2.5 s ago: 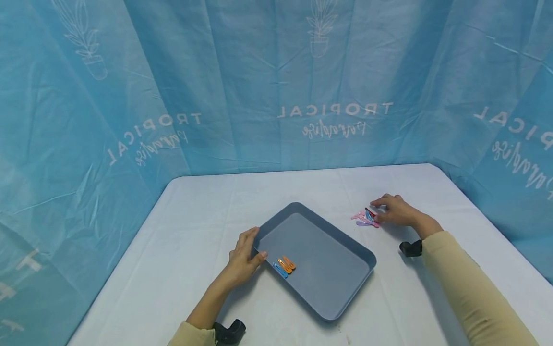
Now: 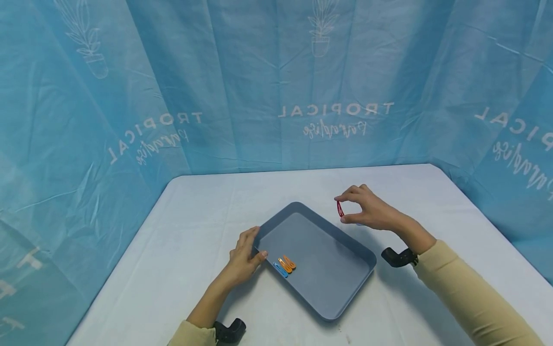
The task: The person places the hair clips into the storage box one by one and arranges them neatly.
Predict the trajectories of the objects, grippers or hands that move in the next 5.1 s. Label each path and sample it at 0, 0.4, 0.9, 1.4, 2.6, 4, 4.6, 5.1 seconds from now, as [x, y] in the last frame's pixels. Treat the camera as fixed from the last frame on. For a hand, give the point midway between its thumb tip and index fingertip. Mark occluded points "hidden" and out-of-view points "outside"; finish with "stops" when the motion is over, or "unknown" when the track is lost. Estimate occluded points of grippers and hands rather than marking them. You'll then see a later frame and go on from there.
dark red hair clip: [340, 209] [326, 219] [311, 228] [301, 237] [293, 256] stops
right hand: [331, 210] [317, 219] [302, 229] [293, 238] [284, 256] [285, 253] [292, 236] [309, 222]

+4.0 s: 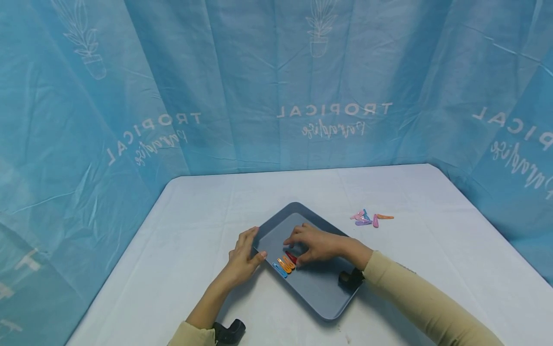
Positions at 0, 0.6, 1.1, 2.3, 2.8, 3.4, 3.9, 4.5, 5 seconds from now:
right hand: [284, 254] [291, 236] [308, 222] [350, 208] [362, 211] [366, 217] stops

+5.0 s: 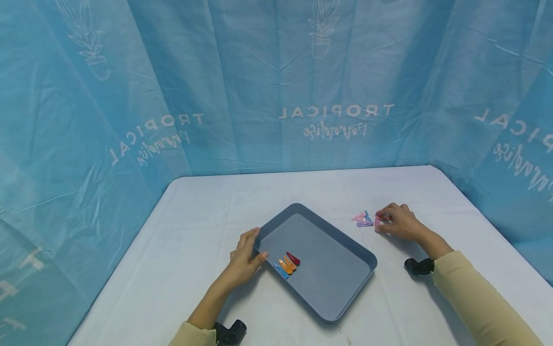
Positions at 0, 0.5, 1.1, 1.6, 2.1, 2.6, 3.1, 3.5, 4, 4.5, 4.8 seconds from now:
bright pink hair clip: [377, 224] [374, 220] [360, 213] [344, 216] [329, 223] [312, 232] [302, 240] [299, 248] [298, 253] stops
right hand: [369, 221] [366, 219] [353, 214] [337, 216] [320, 224] [304, 232] [294, 240] [290, 247] [290, 253] stops

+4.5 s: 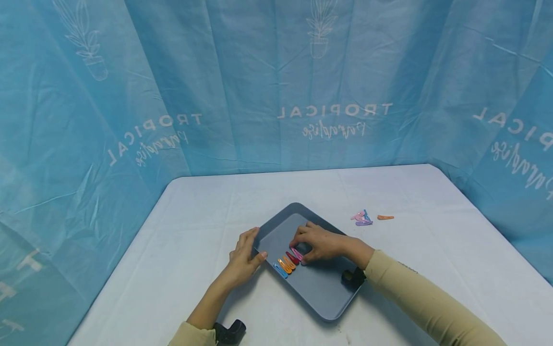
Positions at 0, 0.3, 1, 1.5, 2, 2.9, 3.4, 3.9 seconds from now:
right hand: [290, 254] [290, 255] [289, 255] [289, 249] [296, 233] [327, 207] [347, 205] [365, 209]

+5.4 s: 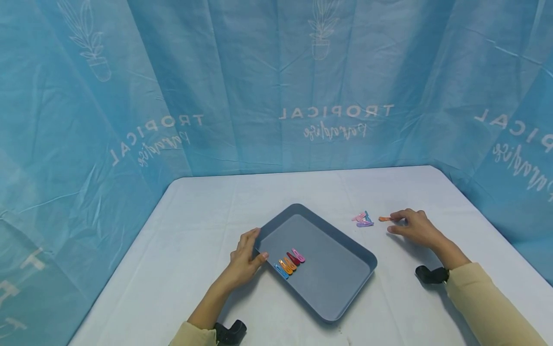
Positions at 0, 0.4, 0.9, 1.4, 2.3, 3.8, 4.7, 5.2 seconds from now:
orange hair clip: [386, 219] [386, 218] [384, 220] [386, 219] [385, 219] [378, 210] [347, 208] [328, 218]
right hand: [381, 223] [379, 221] [377, 219] [379, 218] [378, 218] [370, 209] [339, 209] [320, 217]

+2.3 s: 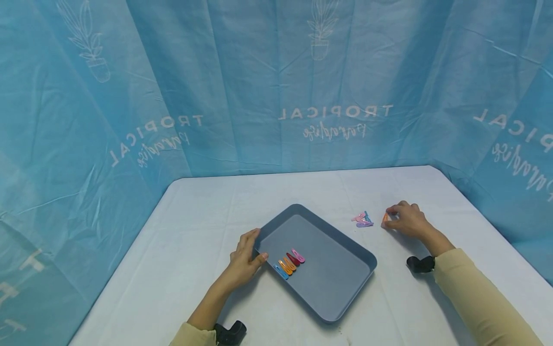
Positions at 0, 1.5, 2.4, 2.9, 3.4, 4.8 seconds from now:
orange hair clip: [385, 219] [377, 210] [346, 208] [327, 218] [315, 228] [303, 251]
right hand: [378, 218] [369, 209] [338, 209] [319, 218] [307, 228] [294, 249]

